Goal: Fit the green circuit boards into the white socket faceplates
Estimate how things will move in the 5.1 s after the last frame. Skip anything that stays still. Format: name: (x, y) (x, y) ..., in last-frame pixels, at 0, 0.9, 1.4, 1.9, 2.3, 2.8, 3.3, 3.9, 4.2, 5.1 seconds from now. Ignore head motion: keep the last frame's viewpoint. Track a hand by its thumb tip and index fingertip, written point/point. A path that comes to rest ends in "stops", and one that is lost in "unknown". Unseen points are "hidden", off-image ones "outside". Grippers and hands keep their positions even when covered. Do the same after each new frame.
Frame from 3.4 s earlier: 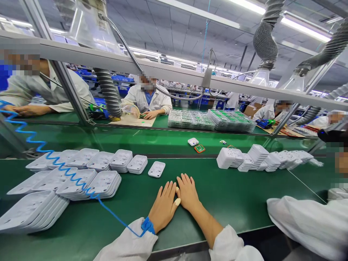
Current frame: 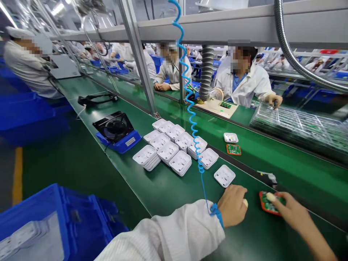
green circuit board in orange frame: (270, 203) outside outside outside outside outside outside outside outside outside
white socket faceplate: (225, 175) (225, 175) (225, 175) (225, 175) (225, 175) (225, 175) (230, 174) (228, 179) (229, 183) (244, 212)
small white wired connector: (269, 177) (245, 191) (269, 221) (258, 218) (257, 223) (254, 224) (251, 213) (250, 215) (240, 215) (246, 212)
left hand: (244, 204)/(249, 193) (241, 203)/(245, 201) (259, 213)/(255, 207) (250, 217)/(255, 213) (251, 222)/(254, 220) (247, 222)/(252, 224) (233, 186)/(235, 180) (221, 175)/(223, 169) (222, 178)/(227, 172) (243, 203)/(247, 200)
right hand: (270, 196)/(275, 197) (252, 192)/(248, 189) (284, 224)/(279, 218) (272, 229)/(263, 223) (267, 227)/(259, 223) (264, 229)/(256, 226) (265, 215)/(265, 213) (253, 220)/(254, 218) (248, 219)/(248, 221) (255, 211)/(252, 202)

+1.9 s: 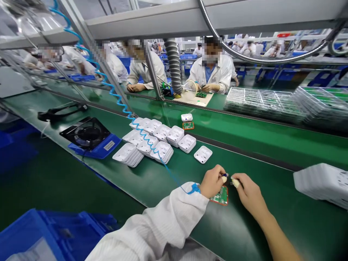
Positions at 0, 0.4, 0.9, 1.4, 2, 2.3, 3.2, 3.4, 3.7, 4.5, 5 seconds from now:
green circuit board in orange frame: (220, 196) (220, 196) (220, 196) (220, 196) (208, 200) (214, 208) (223, 191) (224, 193) (235, 180) (238, 179) hidden
white socket faceplate: (203, 154) (203, 154) (203, 154) (207, 152) (206, 157) (208, 160) (219, 177) (219, 178) (218, 174) (219, 175) (218, 173)
small white wired connector: (229, 178) (228, 181) (226, 183) (224, 176) (224, 178) (217, 180) (219, 176) (219, 177) hidden hidden (219, 174)
left hand: (223, 179)/(226, 175) (224, 182)/(225, 180) (221, 183)/(224, 183) (208, 159)/(210, 155) (198, 154)/(201, 149) (200, 156)/(204, 150) (216, 170)/(220, 167) (215, 170)/(219, 168) (216, 165)/(219, 165) (216, 167)/(220, 165) (212, 164)/(217, 163)
right hand: (238, 182)/(233, 180) (234, 182)/(229, 181) (233, 184)/(228, 184) (234, 174)/(234, 173) (227, 182)/(228, 180) (224, 182)/(223, 183) (226, 173)/(224, 168) (226, 173)/(225, 169) (219, 176)/(217, 176) (222, 175)/(220, 176) (221, 177)/(221, 176)

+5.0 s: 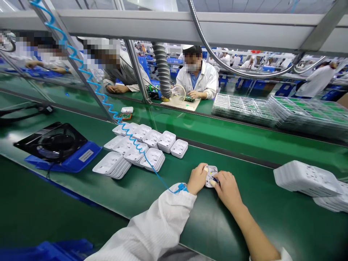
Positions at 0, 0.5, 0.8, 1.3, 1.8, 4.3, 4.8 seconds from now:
green circuit board in orange frame: hidden hidden hidden (225, 148) (187, 119) stops
white socket faceplate: (211, 176) (205, 178) (196, 180) (223, 129) (195, 113) stops
white socket faceplate: (179, 147) (179, 147) (179, 147) (179, 147) (181, 144) (194, 159) (194, 159)
small white wired connector: (212, 178) (211, 179) (212, 182) (224, 139) hidden hidden hidden
left hand: (205, 168)/(209, 166) (207, 170)/(212, 167) (209, 172)/(216, 170) (200, 162)/(203, 158) (183, 151)/(183, 148) unknown
right hand: (214, 180)/(214, 179) (217, 181)/(217, 174) (217, 183)/(212, 175) (226, 144)/(230, 141) (214, 170)/(212, 164) (213, 151)/(211, 150) (213, 151)/(212, 150)

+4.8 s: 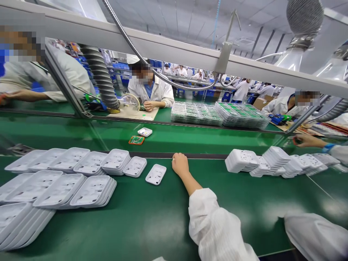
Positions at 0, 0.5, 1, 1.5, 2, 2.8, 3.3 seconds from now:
white socket faceplate: (156, 174) (156, 174) (164, 170) (145, 159) (143, 159) (136, 164) (136, 164)

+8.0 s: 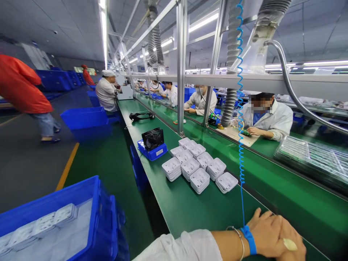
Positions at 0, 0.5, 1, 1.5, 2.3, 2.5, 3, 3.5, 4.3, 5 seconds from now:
left hand: (295, 245)/(284, 217) (281, 224)/(284, 214) (276, 218)/(281, 215) stops
right hand: (272, 227)/(272, 220) (268, 219)/(270, 213) (273, 219)/(269, 216) stops

